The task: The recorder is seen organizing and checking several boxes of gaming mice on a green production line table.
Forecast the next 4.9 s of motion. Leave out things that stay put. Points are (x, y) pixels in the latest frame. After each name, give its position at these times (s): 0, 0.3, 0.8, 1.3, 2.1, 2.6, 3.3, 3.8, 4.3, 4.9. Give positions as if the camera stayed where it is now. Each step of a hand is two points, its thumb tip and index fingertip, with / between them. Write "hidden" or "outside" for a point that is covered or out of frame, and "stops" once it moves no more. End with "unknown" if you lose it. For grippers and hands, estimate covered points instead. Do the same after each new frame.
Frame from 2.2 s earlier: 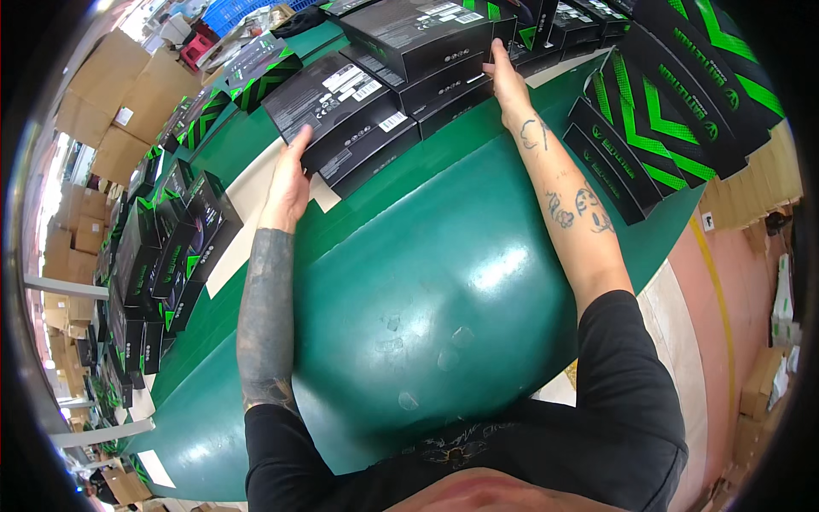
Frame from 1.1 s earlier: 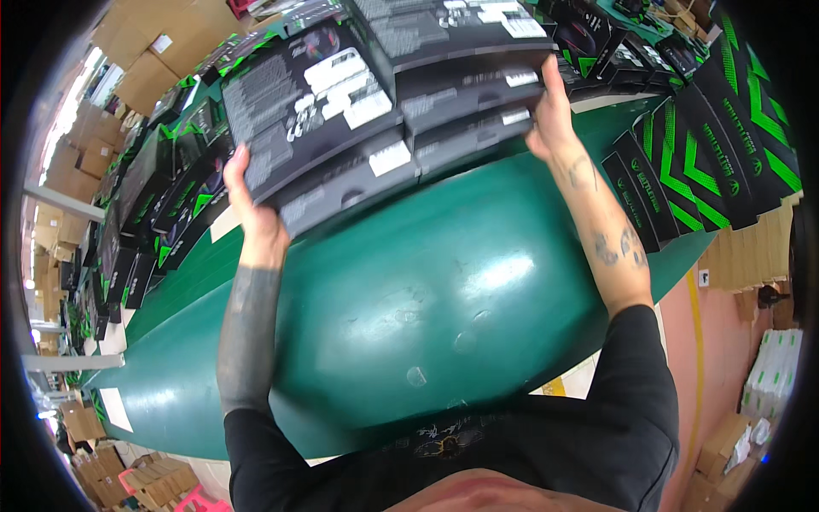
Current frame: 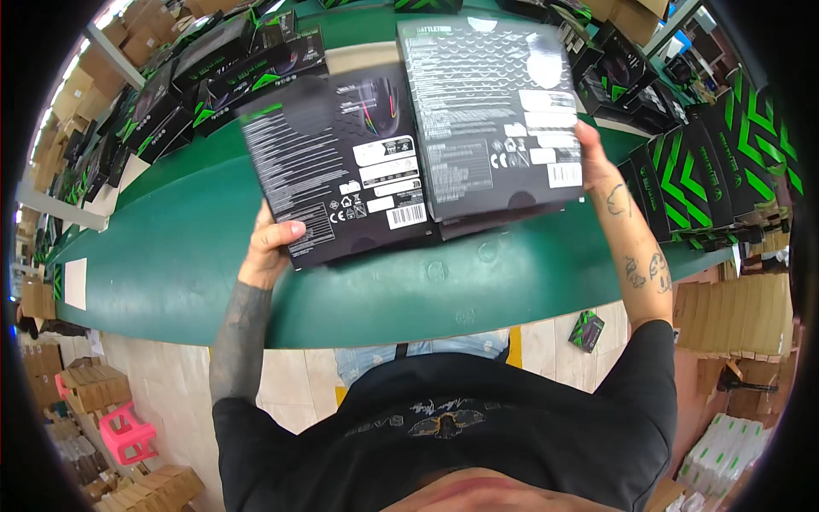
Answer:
black and green gaming mouse box: (335, 166) (301, 218) (332, 261) stops
black and green gaming mouse box: (358, 253) (291, 121) (318, 177) (266, 202) (328, 229) stops
black and green gaming mouse box: (493, 118) (491, 249) (506, 298) stops
black and green gaming mouse box: (499, 220) (472, 149) (480, 189) (480, 189) (480, 189) (480, 189) (480, 189) (480, 189) (480, 189) (529, 210)
black and green gaming mouse box: (493, 232) (471, 58) (433, 129) (500, 92) (499, 199) (506, 205) (523, 211) (515, 212) (497, 88) hidden
left hand: (297, 226)/(300, 173) (283, 206)/(283, 174) (213, 171)/(223, 174) (204, 199)/(226, 188) (456, 317)/(451, 307) (480, 286)/(443, 200) (517, 296)/(486, 231) (464, 322)/(443, 323) (503, 291)/(469, 218) (525, 298)/(506, 227)
right hand: (578, 118)/(522, 114) (540, 178)/(575, 90) (558, 107)/(536, 115) (557, 95)/(533, 95) (576, 217)/(551, 161) (544, 279)/(569, 200) (564, 291)/(578, 228) (549, 307)/(569, 246) (550, 182)/(561, 157) (628, 266)/(607, 230)

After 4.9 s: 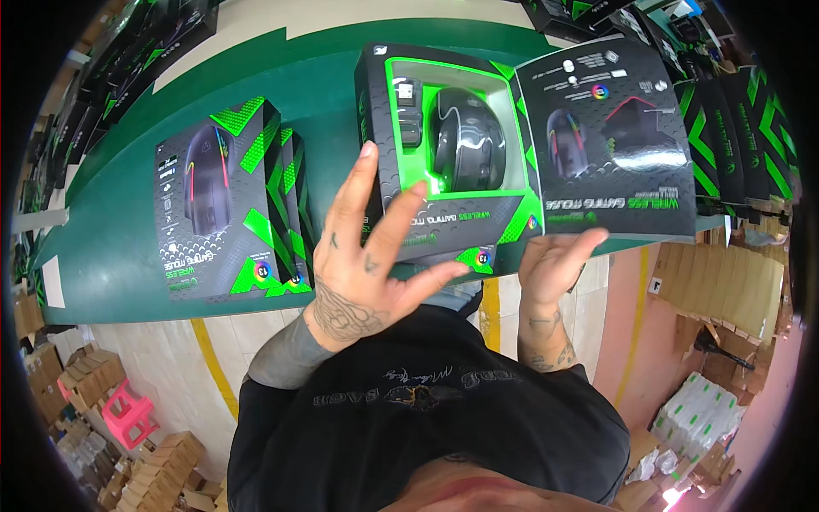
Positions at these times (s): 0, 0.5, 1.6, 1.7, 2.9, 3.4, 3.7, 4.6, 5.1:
black and green gaming mouse box: (218, 201) (218, 201) (218, 201) (218, 201) (218, 201) (218, 201) (268, 179) (207, 167) (160, 57)
black and green gaming mouse box: (448, 260) (448, 260) (453, 176) (454, 179) (462, 143) outside (241, 5) stops
left hand: (451, 266)/(411, 179) (394, 251)/(349, 194) (407, 247)/(376, 185) (408, 247)/(380, 187) (465, 295)/(417, 178) (240, 270)/(146, 234) (282, 267)/(204, 214) (169, 237)/(153, 173) (168, 165)/(154, 123)
right hand: (601, 233)/(578, 180) (544, 246)/(529, 179) (455, 250)/(503, 163) (449, 263)/(494, 174) (455, 261)/(488, 194) (291, 35)/outside (296, 104)/(304, 75) (248, 47)/outside (326, 103)/(334, 62)

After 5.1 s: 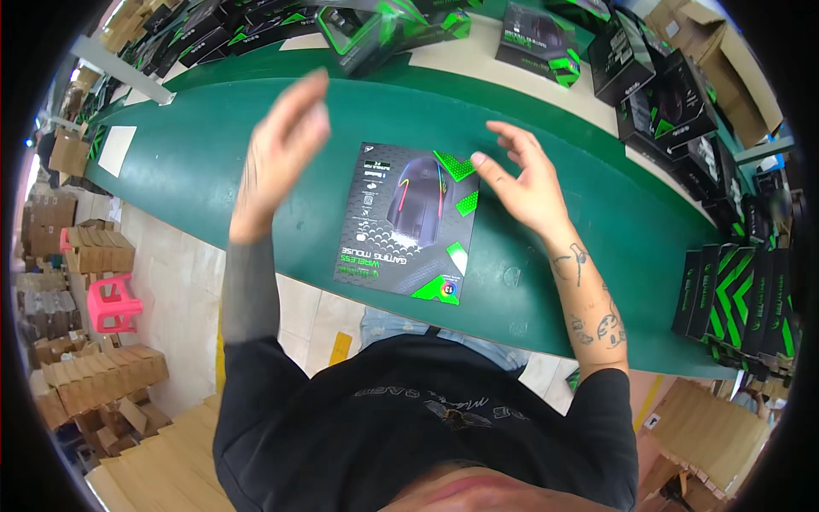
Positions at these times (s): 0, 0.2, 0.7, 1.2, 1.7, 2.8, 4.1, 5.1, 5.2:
black and green gaming mouse box: (407, 223) (406, 226) (443, 212) (450, 214) (354, 24) (490, 8) outside stops
black and green gaming mouse box: (371, 32) (358, 56) (358, 56) (358, 56) (358, 56) hidden hidden hidden hidden
black and green gaming mouse box: hidden hidden hidden hidden hidden hidden (635, 92) (619, 88) (611, 91)
black and green gaming mouse box: hidden hidden hidden hidden hidden hidden (628, 128) (585, 122) (574, 128)
black and green gaming mouse box: hidden hidden hidden hidden hidden hidden (659, 152) (649, 160) (644, 168)
black and green gaming mouse box: hidden hidden hidden hidden hidden hidden (651, 164) (636, 173) (631, 180)
left hand: (325, 130)/(319, 81) (372, 317)/(350, 213) (407, 261)/(375, 189) (395, 209)/(388, 170) (385, 29)/(324, 10) (484, 51)/(503, 16) (628, 74)/(619, 39) (565, 31)/(580, 51) (552, 28)/(573, 48)
right hand: (479, 158)/(494, 124) (440, 189)/(454, 150) (577, 180)/(538, 139) (476, 155)/(498, 117) (487, 146)/(495, 127) (454, 156)/(459, 151) (721, 166)/(695, 160) (703, 158)/(678, 139) (706, 171)/(678, 147)

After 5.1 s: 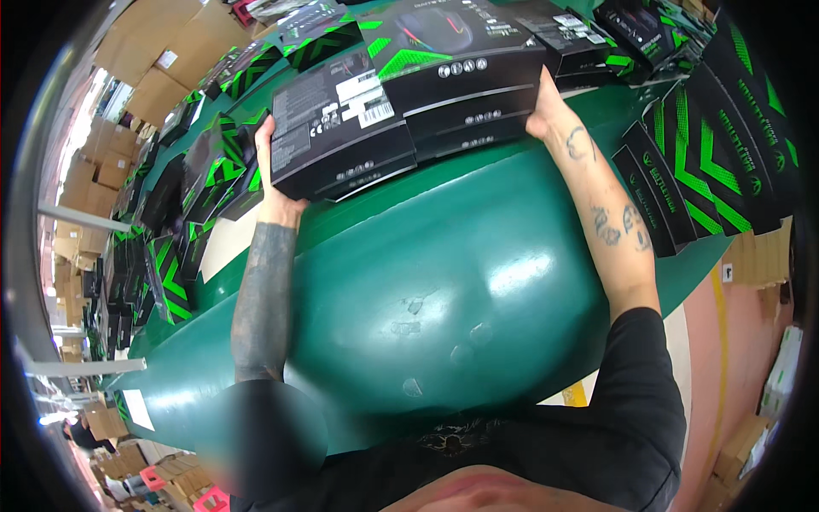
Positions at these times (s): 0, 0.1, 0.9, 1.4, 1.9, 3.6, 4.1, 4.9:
black and green gaming mouse box: (450, 51) (445, 61) (399, 290) (358, 353) (366, 332) (287, 202) stops
black and green gaming mouse box: (335, 122) (309, 157) (258, 398) stops
black and green gaming mouse box: (361, 175) (342, 207) hidden hidden hidden (312, 343) (330, 340) (330, 338)
black and green gaming mouse box: (471, 118) (465, 140) hidden hidden hidden hidden hidden hidden
black and green gaming mouse box: (473, 143) (466, 164) hidden hidden hidden (456, 292) (457, 292) (455, 300)
left hand: (268, 122)/(307, 110) (245, 149)/(286, 129) (349, 435)/(262, 377) (281, 420)/(274, 397) (367, 427)/(322, 386) (245, 377)/(221, 358) (272, 392)/(265, 339) (318, 432)/(258, 363)
right hand: (521, 44)/(482, 56) (530, 57)/(484, 70) (483, 296)/(468, 242) (451, 427)/(455, 316) (457, 440)/(518, 315) (561, 274)/(546, 265) (486, 272)/(484, 193) (577, 163)/(562, 155)

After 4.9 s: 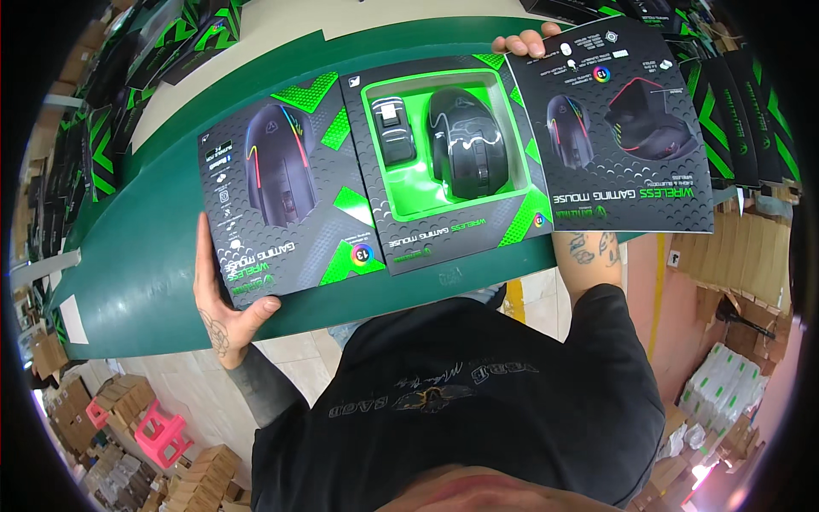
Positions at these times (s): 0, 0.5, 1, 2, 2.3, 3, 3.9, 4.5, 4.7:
black and green gaming mouse box: (209, 201) (209, 201) (209, 201) (209, 201) (290, 181) (304, 181) (286, 148) (190, 11) (190, 11)
black and green gaming mouse box: (292, 189) (310, 175) (212, 10) (212, 10) (212, 10) (212, 10) (212, 10) hidden hidden
black and green gaming mouse box: hidden hidden hidden (450, 162) (440, 159) (496, 204) (460, 135) outside outside
black and green gaming mouse box: (445, 160) (485, 137) (459, 145) outside outside outside outside hidden hidden
left hand: (273, 298)/(202, 214) (478, 282)/(515, 219) (228, 293)/(146, 396) (272, 233)/(214, 163) (304, 268)/(230, 202) (475, 251)/(494, 198) (300, 244)/(208, 181) (166, 45)/(121, 41) (278, 20)/outside
right hand: (599, 67)/(591, 52) (505, 30)/(479, 20) (498, 71)/(507, 19) (462, 80)/(461, 39) (446, 84)/(444, 67) (535, 27)/(497, 13) (495, 228)/(506, 129) outside outside

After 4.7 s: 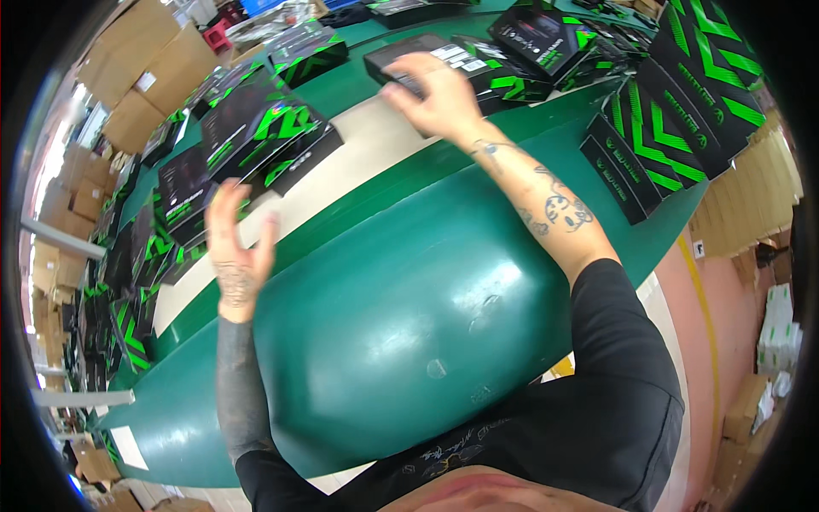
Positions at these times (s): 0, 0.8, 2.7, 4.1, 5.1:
black and green gaming mouse box: (422, 70) (440, 68) (335, 180) (346, 343) (378, 309)
black and green gaming mouse box: (446, 114) (446, 114) (446, 114) (452, 239) (384, 293)
black and green gaming mouse box: (544, 38) (538, 39) (484, 88) (577, 141) (495, 252)
black and green gaming mouse box: (499, 74) (499, 74) (501, 131) (544, 157) (544, 157)
left hand: (268, 213)/(244, 183) (407, 86)/(405, 92) (288, 191)/(325, 173) (371, 349)/(300, 309) (391, 369)/(338, 299)
right hand: (388, 93)/(392, 68) (551, 51)/(588, 71) (528, 78)/(517, 87) (502, 250)/(507, 212) (511, 265)/(521, 214)

